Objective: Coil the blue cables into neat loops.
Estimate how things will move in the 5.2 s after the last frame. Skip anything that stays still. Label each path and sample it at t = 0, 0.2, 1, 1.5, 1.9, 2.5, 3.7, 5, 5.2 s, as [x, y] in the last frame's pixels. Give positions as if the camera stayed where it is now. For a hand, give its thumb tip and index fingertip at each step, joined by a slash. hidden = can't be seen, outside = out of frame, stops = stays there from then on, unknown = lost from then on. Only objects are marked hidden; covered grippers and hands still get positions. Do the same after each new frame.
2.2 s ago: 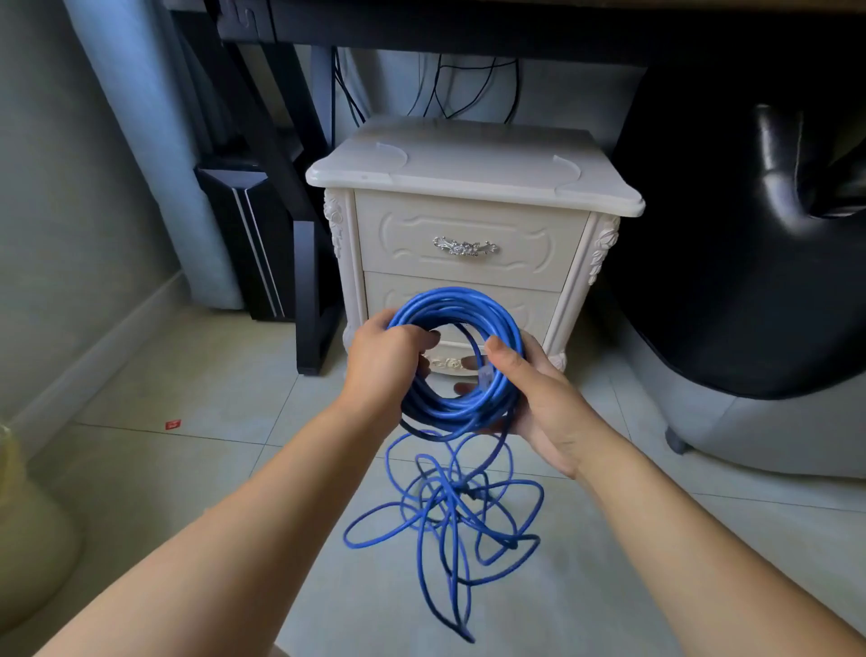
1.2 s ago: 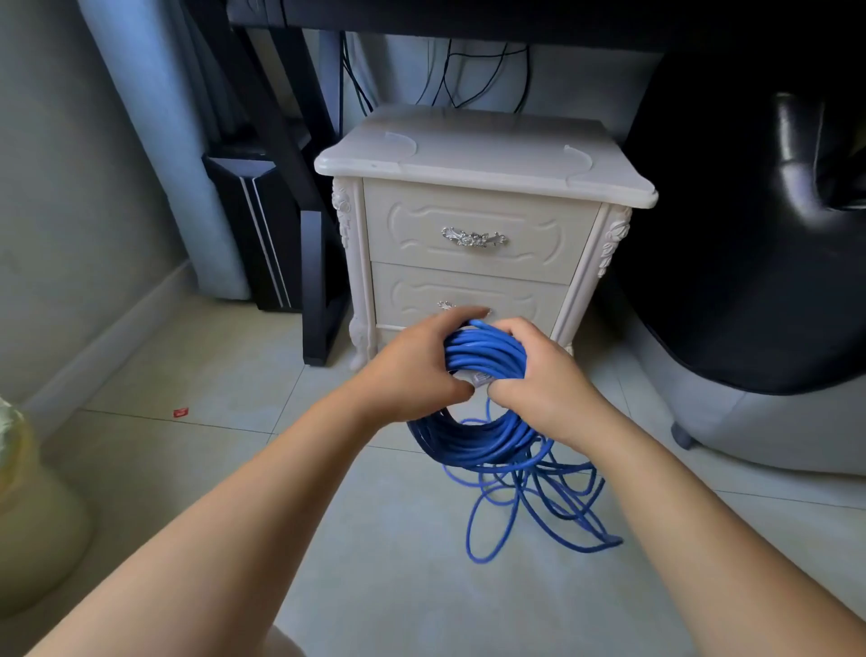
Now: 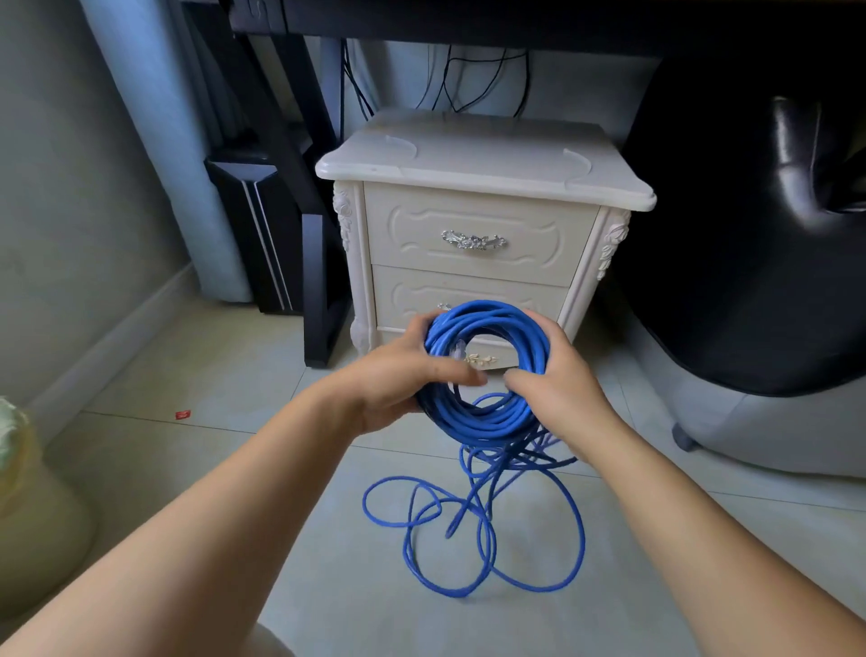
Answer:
blue ethernet cable: [484, 374] [479, 403] [489, 347] [483, 354] [515, 337] [571, 317] [642, 287] [547, 328] [566, 322]
left hand: [482, 383]/[472, 326] [493, 379]/[479, 331] [461, 336]/[458, 324] [459, 332]/[456, 307] [479, 287]/[496, 311] [485, 412]/[490, 382] [437, 372]/[434, 387] [436, 318]/[444, 345] [429, 318]/[444, 336]
right hand: [509, 379]/[512, 311] [495, 387]/[471, 316] [530, 308]/[501, 352] [501, 322]/[498, 321] [532, 330]/[542, 322] [581, 341]/[574, 319] [634, 309]/[621, 290] [557, 338]/[500, 319] [564, 326]/[521, 319]

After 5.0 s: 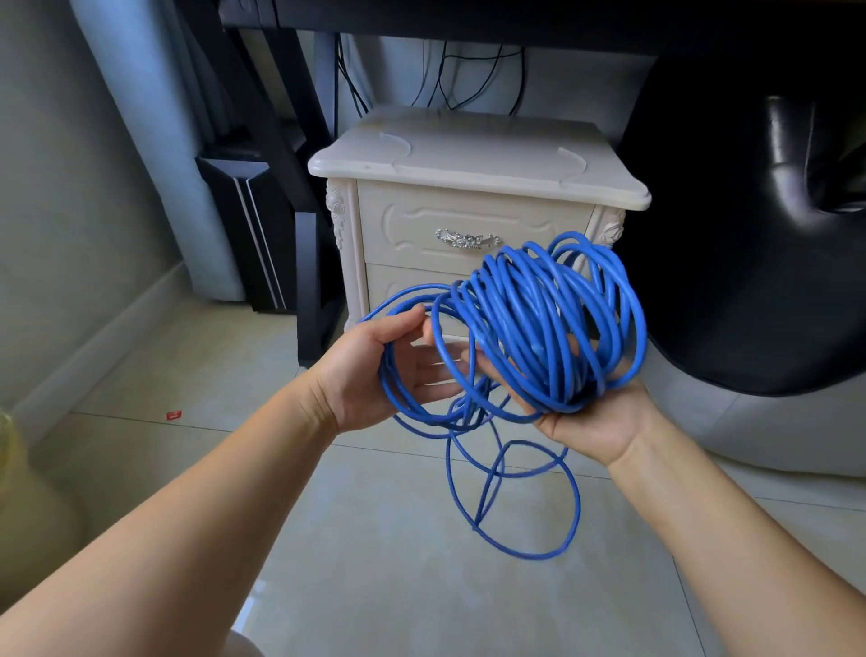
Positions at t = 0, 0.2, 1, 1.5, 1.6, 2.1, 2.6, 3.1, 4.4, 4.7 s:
blue ethernet cable: [541, 328] [560, 322] [666, 302] [634, 307] [593, 304] [612, 288] [653, 248] [600, 326] [458, 416] [431, 376]
left hand: [429, 318]/[437, 346] [422, 317]/[437, 336] [430, 367]/[414, 338] [499, 367]/[496, 346] [461, 375]/[487, 342] [397, 388]/[430, 363] [464, 458]/[462, 446] [457, 353]/[460, 350] [459, 379]/[480, 343] [414, 357]/[443, 307]
right hand: [551, 338]/[494, 319] [558, 326]/[515, 319] [619, 321]/[622, 324] [610, 322]/[595, 321] [596, 293]/[589, 318] [630, 285]/[624, 292] [633, 274]/[631, 269] [619, 330]/[632, 324] [457, 365]/[457, 365] [533, 371]/[532, 374]

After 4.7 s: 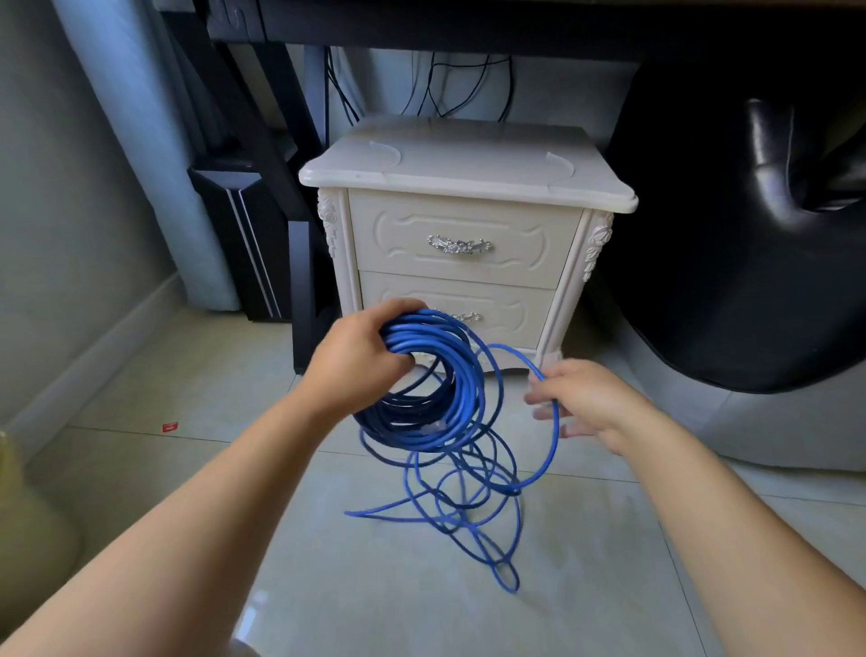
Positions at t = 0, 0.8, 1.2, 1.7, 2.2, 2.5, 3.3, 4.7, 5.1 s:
blue ethernet cable: [424, 382] [431, 344] [469, 345] [457, 406] [448, 390] [428, 360] [463, 414] [467, 393] [465, 388]
left hand: [406, 363]/[433, 314] [404, 329]/[404, 277] [457, 350]/[444, 310] [451, 395]/[474, 313] [430, 359]/[446, 323] [400, 339]/[412, 304] [458, 413]/[483, 327] [459, 381]/[455, 285] [447, 365]/[439, 348]
right hand: [525, 375]/[524, 378] [456, 351]/[451, 342] [482, 367]/[500, 334] [479, 395]/[454, 334] [468, 346]/[454, 355] [491, 338]/[447, 370] [470, 405]/[469, 369] [485, 379]/[462, 325] [453, 358]/[471, 320]

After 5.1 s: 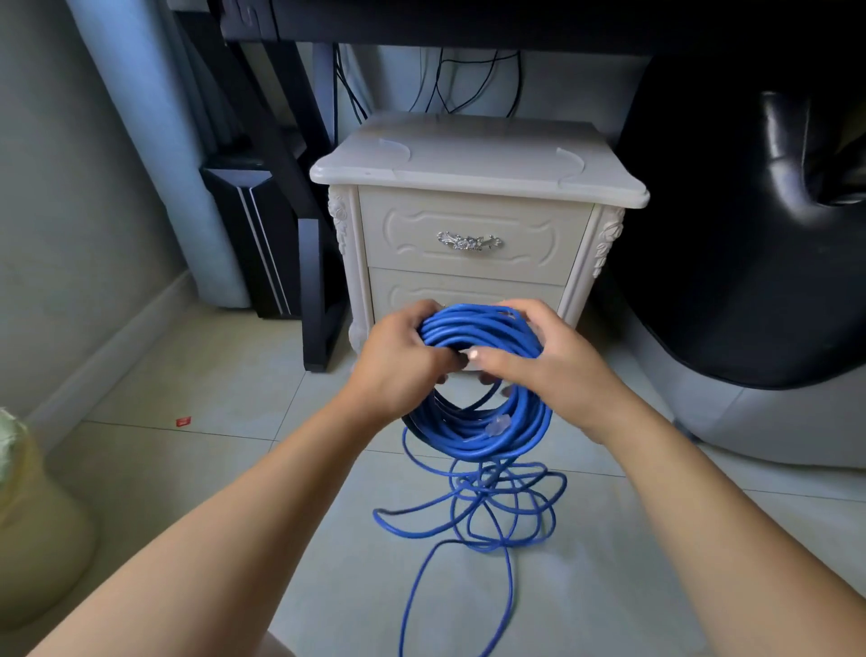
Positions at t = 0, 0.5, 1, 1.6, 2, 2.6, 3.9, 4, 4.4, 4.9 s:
blue ethernet cable: [478, 382] [448, 331] [499, 357] [479, 390] [458, 344] [479, 390] [539, 314] [537, 317] [489, 415] [463, 346]
left hand: [460, 359]/[452, 343] [424, 330]/[414, 320] [490, 353]/[464, 310] [468, 354]/[457, 339] [427, 329]/[420, 322] [479, 384]/[476, 311] [436, 301]/[453, 324] [441, 285]/[458, 307] [475, 401]/[486, 351] [440, 334]/[434, 319]
right hand: [467, 352]/[484, 315] [492, 331]/[473, 322] [516, 361]/[512, 305] [472, 385]/[483, 312] [480, 347]/[487, 321] [498, 382]/[488, 334] [554, 333]/[556, 323] [553, 335]/[559, 325] [499, 396]/[476, 351] [541, 299]/[486, 342]

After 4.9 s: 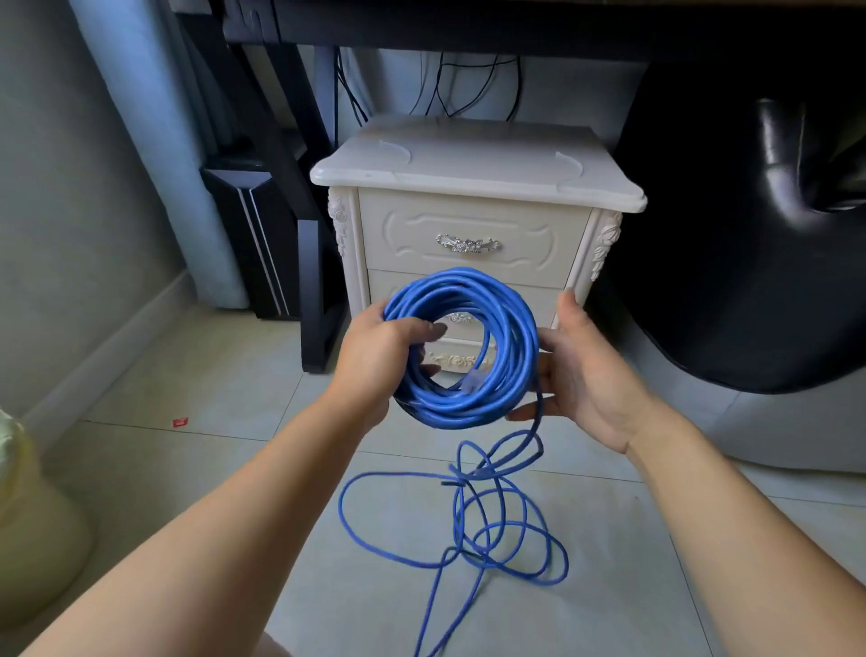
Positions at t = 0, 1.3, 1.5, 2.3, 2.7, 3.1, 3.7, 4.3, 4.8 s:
blue ethernet cable: [461, 348] [481, 388] [466, 357] [449, 342] [480, 348] [480, 408] [473, 358] [505, 345] [488, 401]
left hand: [439, 336]/[433, 320] [468, 357]/[459, 341] [445, 329]/[438, 317] [420, 334]/[412, 330] [464, 362]/[452, 356] [471, 416]/[492, 318] [449, 349]/[445, 318] [498, 349]/[485, 361] [468, 385]/[475, 351]
right hand: [539, 302]/[484, 344] [483, 378]/[485, 316] [489, 353]/[479, 332] [465, 372]/[472, 319] [498, 371]/[503, 328] [479, 419]/[467, 343] [491, 364]/[493, 335] [524, 360]/[529, 327] [496, 378]/[483, 333]

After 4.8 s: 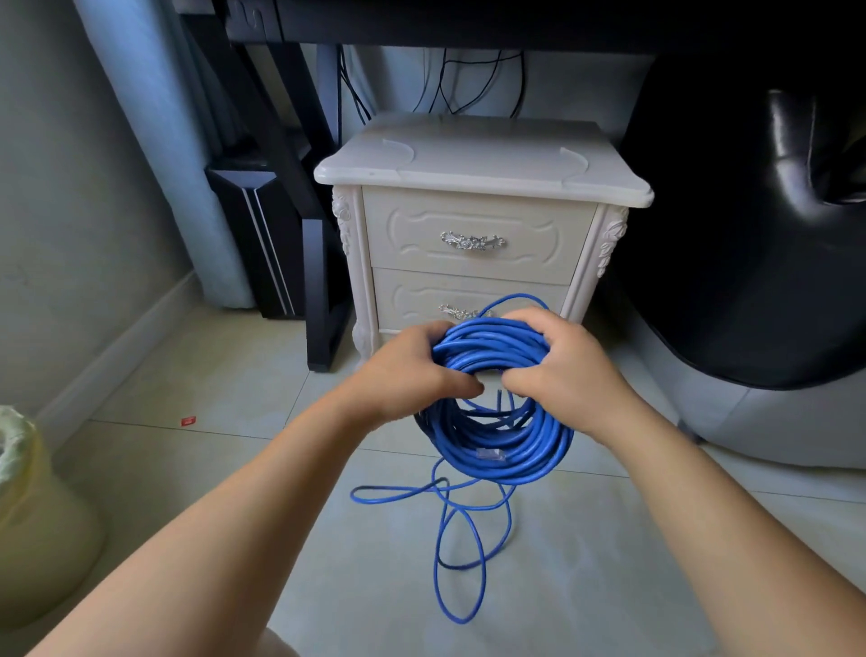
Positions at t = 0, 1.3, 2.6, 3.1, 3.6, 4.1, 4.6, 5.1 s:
blue ethernet cable: [494, 398] [532, 340] [497, 386] [452, 399] [442, 365] [445, 354] [485, 350] [484, 401]
left hand: [473, 382]/[481, 348] [452, 402]/[458, 420] [502, 393]/[483, 318] [435, 372]/[437, 364] [423, 356]/[434, 324] [426, 336]/[422, 310] [479, 359]/[461, 334] [487, 408]/[496, 329]
right hand: [501, 375]/[488, 329] [560, 343]/[550, 325] [518, 394]/[500, 335] [452, 413]/[474, 388] [526, 332]/[537, 304] [502, 341]/[454, 354] [503, 369]/[507, 328] [491, 405]/[475, 338]

